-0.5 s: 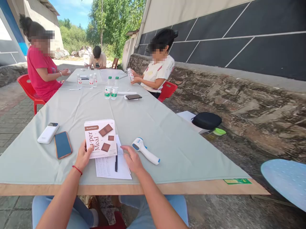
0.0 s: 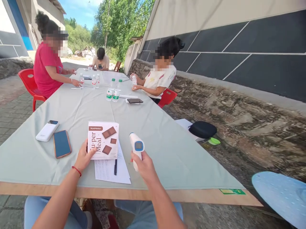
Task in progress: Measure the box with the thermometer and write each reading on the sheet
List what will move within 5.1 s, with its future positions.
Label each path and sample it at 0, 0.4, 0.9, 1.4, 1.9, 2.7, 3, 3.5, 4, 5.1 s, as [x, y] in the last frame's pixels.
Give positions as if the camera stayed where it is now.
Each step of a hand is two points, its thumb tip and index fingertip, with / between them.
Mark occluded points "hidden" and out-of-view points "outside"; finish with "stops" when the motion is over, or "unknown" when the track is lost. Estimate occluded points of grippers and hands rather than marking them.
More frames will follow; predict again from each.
white and brown Super Meal box: [103, 140] [102, 139] [102, 140] [102, 139] [102, 139] [82, 125] [85, 124] [89, 128] stops
white and blue infrared thermometer: [137, 149] [112, 144] [112, 144] [112, 144] [112, 144] [160, 155] [160, 154] [128, 148] [131, 151] [131, 151]
black pen: [116, 165] [116, 165] [116, 165] [116, 165] [116, 165] [116, 165] [116, 165] [116, 165] [112, 151] [115, 161]
left hand: [96, 146]/[94, 139] [96, 146]/[94, 140] [96, 146]/[94, 139] [96, 147]/[94, 139] [96, 147]/[94, 140] [86, 139]/[75, 134] [81, 140]/[73, 136] [101, 158]/[101, 153] [105, 166]/[105, 159] [104, 166]/[109, 163]
right hand: [130, 151]/[131, 153] [107, 147]/[108, 152] [106, 146]/[106, 149] [106, 147]/[106, 149] [106, 147]/[106, 150] [153, 156]/[149, 162] [153, 156]/[150, 163] [129, 154]/[130, 147] [116, 157]/[111, 150] [114, 163]/[115, 166]

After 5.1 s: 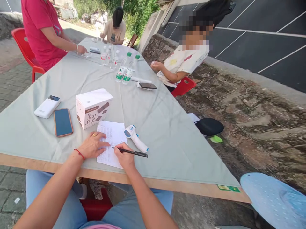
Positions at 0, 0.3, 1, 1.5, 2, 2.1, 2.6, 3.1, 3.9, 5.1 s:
white and blue infrared thermometer: [136, 138] [136, 138] [136, 138] [136, 138] [136, 138] [136, 138] [136, 138] [136, 138] [136, 138] [131, 134]
black pen: [131, 151] [129, 152] [127, 151] [127, 151] [127, 151] [128, 151] [129, 151] [128, 151] [127, 151] [138, 162]
left hand: [104, 149]/[110, 146] [105, 149]/[110, 147] [105, 149]/[110, 147] [105, 149]/[110, 147] [105, 149]/[110, 147] [105, 149]/[110, 147] [105, 149]/[110, 147] [105, 149]/[110, 147] [105, 149]/[109, 147] [85, 122]/[79, 114]
right hand: [116, 147]/[116, 150] [115, 147]/[115, 150] [115, 147]/[115, 150] [115, 147]/[116, 150] [116, 147]/[116, 151] [116, 147]/[116, 150] [117, 147]/[117, 150] [117, 147]/[117, 150] [117, 147]/[117, 150] [132, 142]/[133, 136]

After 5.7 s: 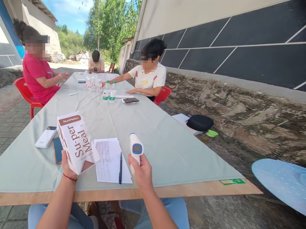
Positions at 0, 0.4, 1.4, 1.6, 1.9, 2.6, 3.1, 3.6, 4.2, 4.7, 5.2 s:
white and brown Super Meal box: [78, 142] [98, 143] [102, 144] [101, 144] [101, 144] [100, 143] [79, 130] [85, 131] [88, 133] stops
white and blue infrared thermometer: [136, 151] [133, 152] [111, 147] [111, 147] [111, 147] [117, 150] [145, 154] [133, 146] [134, 151] stops
black pen: [120, 168] [120, 168] [120, 168] [120, 168] [120, 168] [120, 168] [120, 168] [120, 168] [113, 162] [114, 156] [102, 161]
left hand: [63, 149]/[76, 138] [92, 150]/[89, 145] [97, 152]/[95, 144] [97, 152]/[95, 144] [97, 152]/[95, 143] [96, 151]/[92, 143] [85, 142]/[73, 136] [87, 145]/[73, 137] [101, 160]/[102, 158] [108, 172]/[108, 166] [110, 175]/[110, 168]
right hand: [130, 155]/[130, 157] [129, 154]/[126, 150] [106, 149]/[107, 155] [106, 149]/[106, 153] [106, 149]/[106, 153] [112, 153]/[113, 159] [139, 155]/[139, 162] [132, 152]/[134, 149] [126, 160]/[123, 163] [128, 159]/[128, 158] [115, 165]/[116, 168]

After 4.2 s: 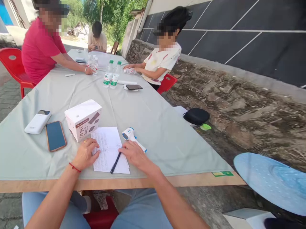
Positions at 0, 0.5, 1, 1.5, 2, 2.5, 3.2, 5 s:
black pen: [116, 161] [142, 157] [122, 158] [120, 158] [121, 158] [120, 158] stops
left hand: [97, 149]/[98, 148] [104, 161]/[104, 155] [105, 164]/[106, 157] [105, 164]/[106, 157] [105, 164]/[106, 157] [105, 164]/[106, 157] [105, 164]/[106, 157] [84, 134]/[71, 126]
right hand: [122, 149]/[119, 152] [127, 149]/[126, 148] [112, 154]/[112, 157] [111, 155]/[112, 158] [112, 155]/[112, 157] [112, 155]/[113, 157] [112, 154]/[113, 157] [122, 147]/[113, 144]

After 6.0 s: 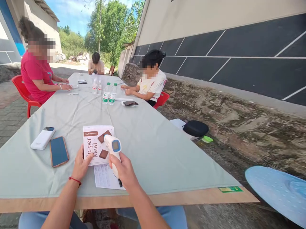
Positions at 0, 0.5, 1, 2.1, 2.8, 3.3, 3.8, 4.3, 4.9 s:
white and brown Super Meal box: [98, 144] [100, 145] [100, 145] [96, 140] [88, 135] stops
white and blue infrared thermometer: [113, 151] [111, 151] [111, 150] [133, 157] [133, 155] [134, 159] stops
black pen: [120, 181] [120, 181] [120, 181] [120, 181] [120, 181] [116, 169] [114, 171] [121, 173] [116, 173]
left hand: [93, 153]/[90, 145] [96, 153]/[91, 145] [96, 154]/[92, 145] [92, 151]/[83, 143] [85, 152]/[81, 154] [104, 170]/[102, 166] [106, 178]/[105, 170] [106, 178]/[110, 173] [106, 178]/[110, 173]
right hand: [110, 155]/[112, 163] [106, 153]/[106, 158] [107, 154]/[107, 160] [129, 161]/[127, 164] [132, 161]/[134, 155] [117, 166]/[119, 162] [120, 168]/[123, 163] [118, 171]/[118, 172] [115, 173]/[116, 175]

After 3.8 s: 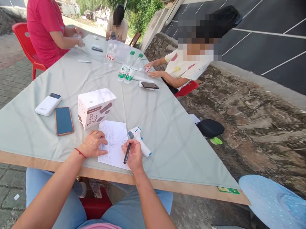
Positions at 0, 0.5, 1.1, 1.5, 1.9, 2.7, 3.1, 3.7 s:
black pen: [128, 151] [137, 155] [131, 154] stops
left hand: [106, 152]/[105, 145] [106, 152]/[111, 148] stops
right hand: [123, 146]/[127, 142] [119, 148]/[119, 149] [117, 149]/[117, 151] stops

